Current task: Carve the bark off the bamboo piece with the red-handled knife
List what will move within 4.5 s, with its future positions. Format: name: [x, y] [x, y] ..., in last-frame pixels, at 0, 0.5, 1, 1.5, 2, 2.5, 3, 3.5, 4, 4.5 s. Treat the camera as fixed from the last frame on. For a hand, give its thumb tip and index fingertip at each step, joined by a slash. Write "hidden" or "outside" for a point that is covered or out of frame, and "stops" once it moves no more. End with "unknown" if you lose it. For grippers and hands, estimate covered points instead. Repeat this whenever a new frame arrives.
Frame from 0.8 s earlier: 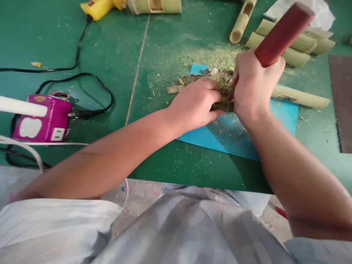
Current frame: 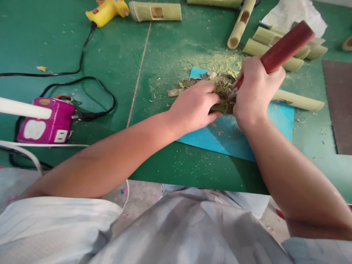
red-handled carving knife: [273, 59] [273, 59] [273, 59] [274, 62] [273, 60] [276, 59] [274, 58] [271, 55] [263, 57] [274, 57]
right hand: [245, 56]/[247, 76] [243, 59]/[247, 79] [245, 61]/[250, 78] [246, 58]/[250, 81] [245, 57]/[246, 81] [245, 59]/[247, 79] [245, 54]/[246, 80] [239, 54]/[239, 78] [234, 64]/[242, 78] [249, 58]/[253, 71]

